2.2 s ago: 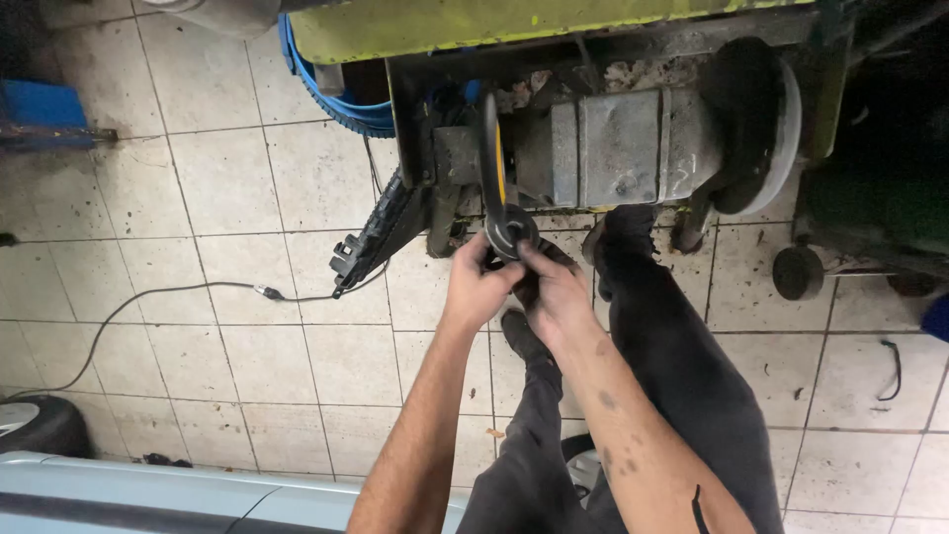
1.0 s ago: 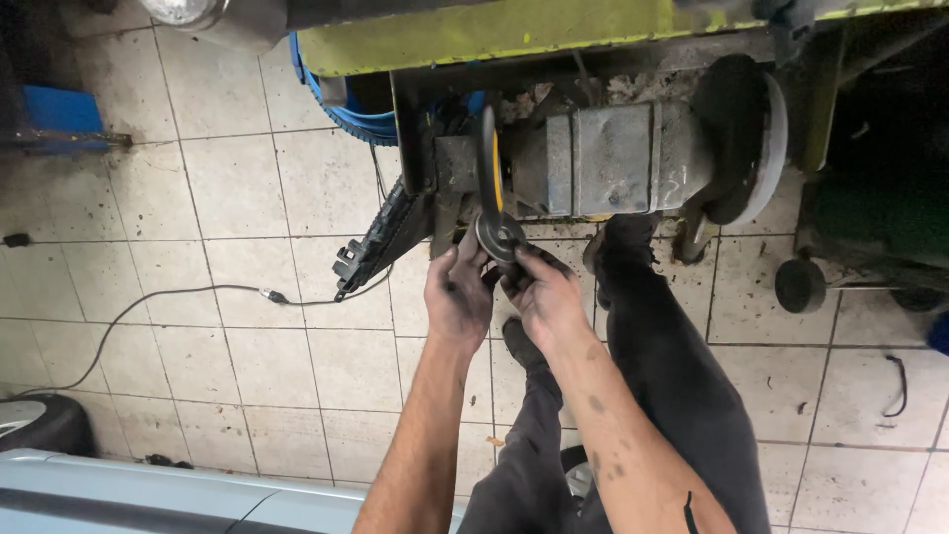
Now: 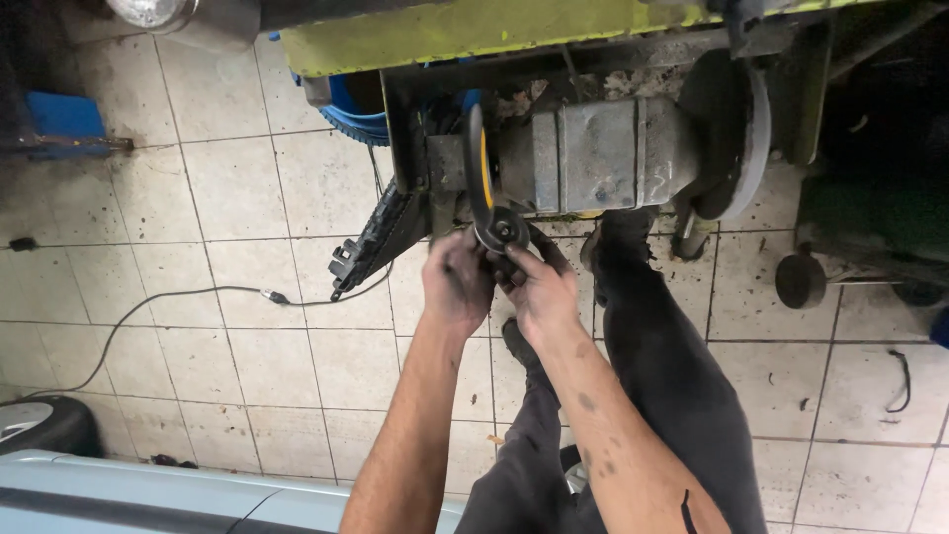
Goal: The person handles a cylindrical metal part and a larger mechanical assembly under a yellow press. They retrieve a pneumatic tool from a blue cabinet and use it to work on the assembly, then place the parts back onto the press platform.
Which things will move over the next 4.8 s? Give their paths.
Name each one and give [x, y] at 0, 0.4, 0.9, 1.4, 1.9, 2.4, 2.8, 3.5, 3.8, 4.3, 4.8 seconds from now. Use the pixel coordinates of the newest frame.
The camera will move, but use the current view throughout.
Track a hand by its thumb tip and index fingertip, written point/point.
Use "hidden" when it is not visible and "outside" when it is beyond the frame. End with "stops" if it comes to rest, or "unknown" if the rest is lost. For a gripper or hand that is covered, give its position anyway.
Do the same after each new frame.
small cylindrical metal part with center hole: [503, 230] [488, 233] [487, 251] [484, 260] [480, 265] [501, 342] [590, 343] outside outside outside hidden
gray cup-shaped metal housing: [753, 21] [753, 21] [753, 21] [753, 21] [753, 21] [753, 21] [753, 21] [753, 21] [753, 21] [816, 6] [531, 354]
left hand: [452, 232]/[492, 223] [476, 259]/[476, 239] [509, 281]/[498, 251] [501, 284]/[490, 256] [457, 274]/[468, 258] [477, 351]/[495, 336] [559, 355]/[567, 303] [491, 423]/[507, 402] [477, 428]/[492, 408] [469, 434]/[480, 420] [444, 324]/[501, 317]
right hand: [514, 249]/[521, 225] [516, 250]/[520, 242] [514, 247]/[508, 238] [503, 268]/[504, 254] [495, 294]/[488, 271] [520, 340]/[530, 314] [582, 405]/[630, 277] outside outside [717, 113]/outside [529, 405]/[507, 347]

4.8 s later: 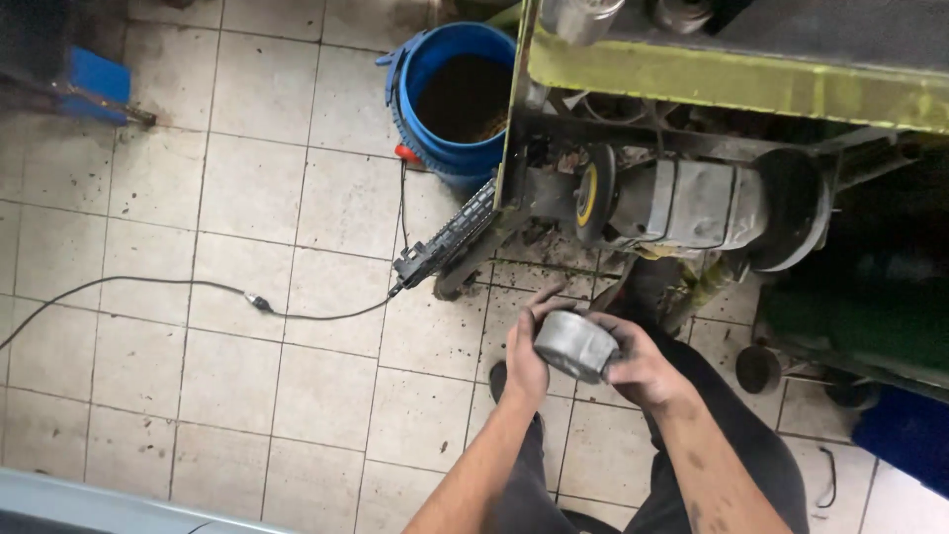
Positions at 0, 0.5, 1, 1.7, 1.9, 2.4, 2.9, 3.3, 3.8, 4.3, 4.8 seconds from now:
gray cup-shaped metal housing: [575, 344] [568, 277] [551, 252] [558, 245] [546, 245] [555, 253] [574, 245] [575, 245] [541, 258] [567, 246] [565, 247]
left hand: [523, 309]/[568, 306] [529, 251]/[544, 260] [516, 232]/[523, 227] [525, 218]/[542, 217] [512, 223]/[525, 220] [506, 235]/[530, 236] [538, 234]/[528, 222] [526, 214]/[552, 217] [511, 228]/[524, 239] [530, 233]/[533, 225] [528, 230]/[534, 224]
right hand: [608, 382]/[567, 334] [608, 256]/[579, 253] [598, 235]/[576, 221] [608, 226]/[588, 212] [590, 225]/[567, 216] [607, 228]/[583, 221] [626, 224]/[600, 210] [625, 220]/[600, 205] [591, 238]/[563, 235] [617, 224]/[595, 206] [611, 226]/[585, 211]

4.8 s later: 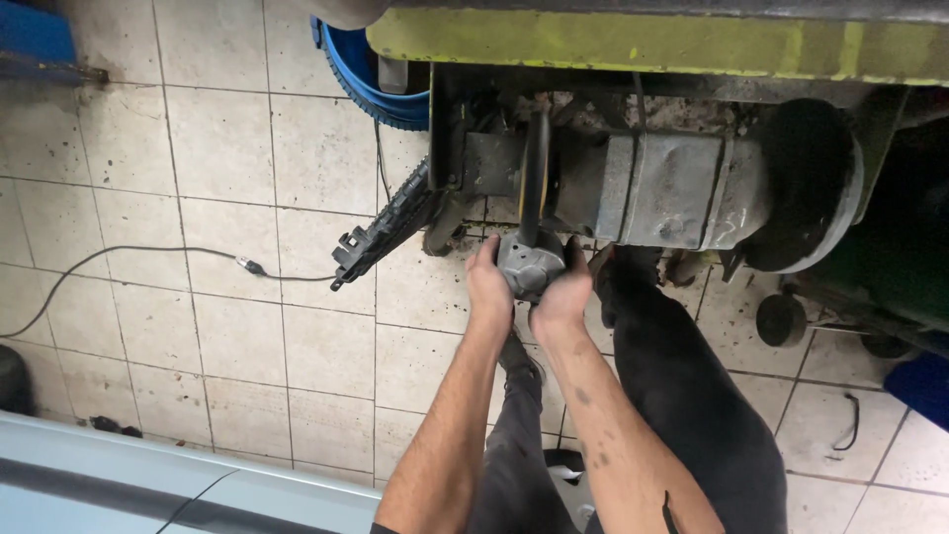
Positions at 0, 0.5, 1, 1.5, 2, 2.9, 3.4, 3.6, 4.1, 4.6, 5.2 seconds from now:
gray cup-shaped metal housing: [529, 263] [530, 271] [533, 268] [522, 262] [521, 262] [556, 262] [540, 261] [521, 255] [538, 251] [521, 273] [535, 250]
left hand: [487, 246]/[498, 236] [478, 225]/[492, 235] [465, 204]/[491, 208] [469, 251]/[491, 259] [470, 235]/[493, 238] [478, 214]/[531, 231] [464, 219]/[492, 223] [476, 232]/[511, 226] [479, 217]/[516, 260] [463, 235]/[510, 238] [501, 213]/[528, 210]
right hand: [575, 245]/[548, 227] [572, 245]/[549, 227] [567, 245]/[545, 230] [561, 244]/[537, 231] [573, 245]/[552, 225] [613, 248]/[574, 232] [605, 243]/[583, 221] [575, 232]/[551, 225] [572, 233]/[544, 226] [563, 242]/[524, 233] [582, 231]/[546, 229]

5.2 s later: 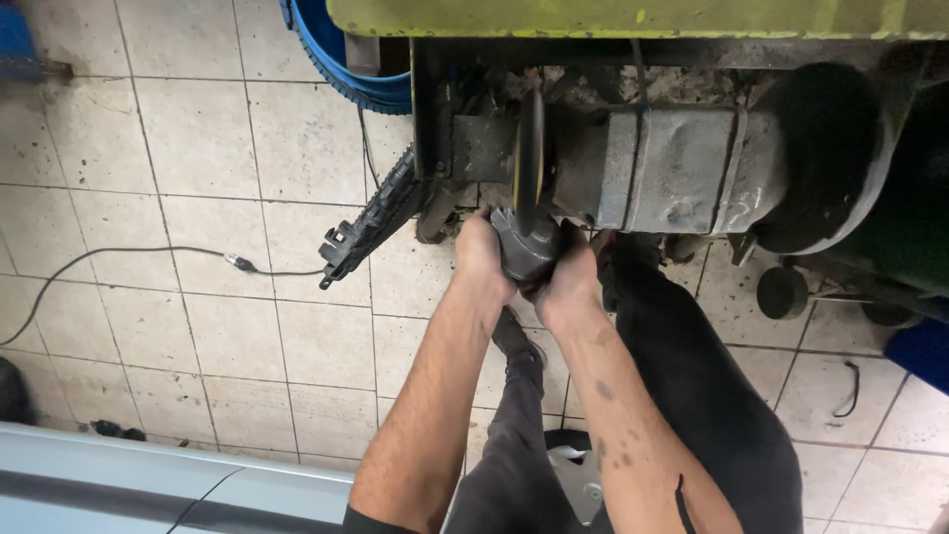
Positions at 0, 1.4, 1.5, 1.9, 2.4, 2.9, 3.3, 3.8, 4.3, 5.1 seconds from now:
gray cup-shaped metal housing: [526, 245] [547, 266] [542, 257] [523, 251] [546, 262] [536, 257] [533, 264] [556, 263] [542, 252] [527, 246]
left hand: [490, 207]/[518, 203] [500, 234]/[512, 237] [498, 229]/[511, 232] [483, 222]/[503, 227] [559, 300]/[523, 251] [565, 280]/[519, 240] [563, 285]/[514, 245] [540, 300]/[523, 236] [517, 255]/[516, 215] [503, 243]/[501, 210]
right hand: [574, 223]/[537, 222] [588, 245]/[561, 224] [578, 244]/[550, 224] [562, 232]/[534, 224] [593, 214]/[562, 222] [565, 221]/[536, 224] [550, 226]/[525, 230] [596, 251]/[569, 230] [583, 244]/[551, 228] [569, 242]/[535, 225]

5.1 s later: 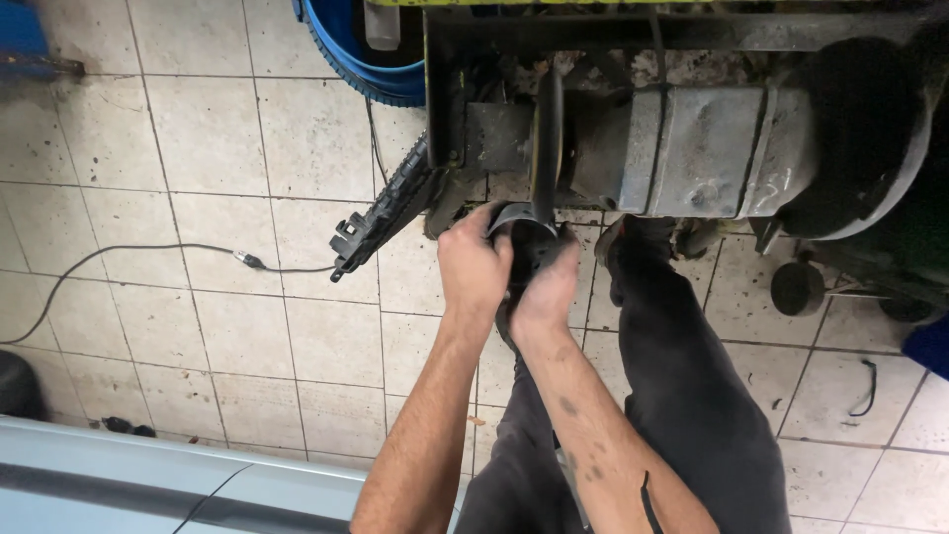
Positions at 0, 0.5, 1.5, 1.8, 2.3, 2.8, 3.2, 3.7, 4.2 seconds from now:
gray cup-shaped metal housing: [523, 237] [507, 250] [512, 246] [538, 248] [514, 243] [520, 243] [507, 239] [507, 290] [511, 270]
left hand: [499, 234]/[496, 200] [506, 228]/[507, 221] [489, 243]/[494, 208] [509, 250]/[506, 208] [485, 243]/[484, 210] [506, 260]/[482, 228] [500, 249]/[471, 229] [475, 271]/[511, 274] [480, 280]/[486, 273]
right hand: [568, 233]/[533, 216] [565, 232]/[534, 215] [565, 229]/[518, 218] [581, 238]/[535, 223] [565, 226]/[521, 214] [571, 227]/[537, 214] [558, 213]/[529, 217] [525, 240]/[491, 246] [544, 232]/[528, 236]

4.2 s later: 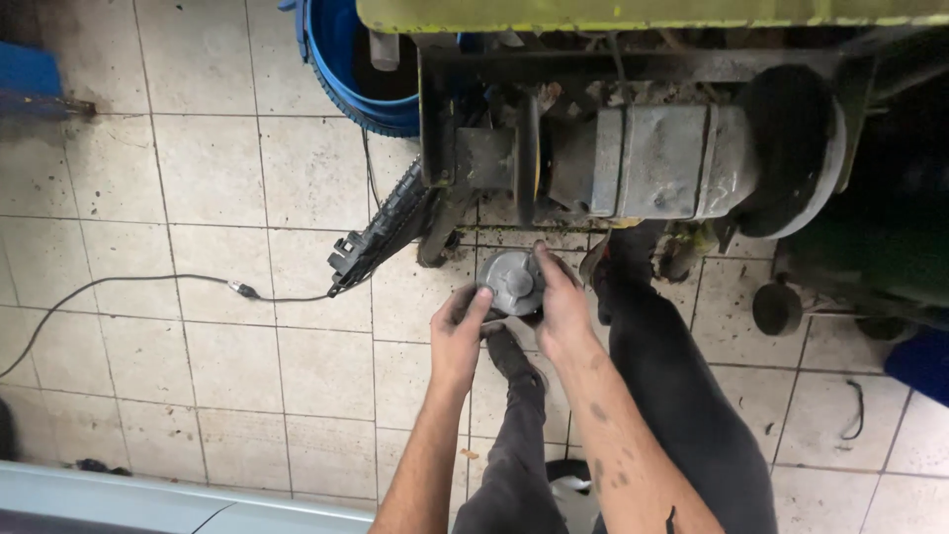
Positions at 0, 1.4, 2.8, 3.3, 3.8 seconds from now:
gray cup-shaped metal housing: [513, 282] [519, 267] [519, 254] [527, 267] [500, 247]
left hand: [483, 292]/[488, 285] [480, 253]/[502, 260] [475, 232]/[481, 239] [481, 230]/[489, 248] [451, 213]/[472, 219]
right hand: [544, 244]/[529, 249] [551, 257]/[509, 274] [556, 249]/[511, 239] [566, 268]/[526, 242] [543, 249]/[501, 229]

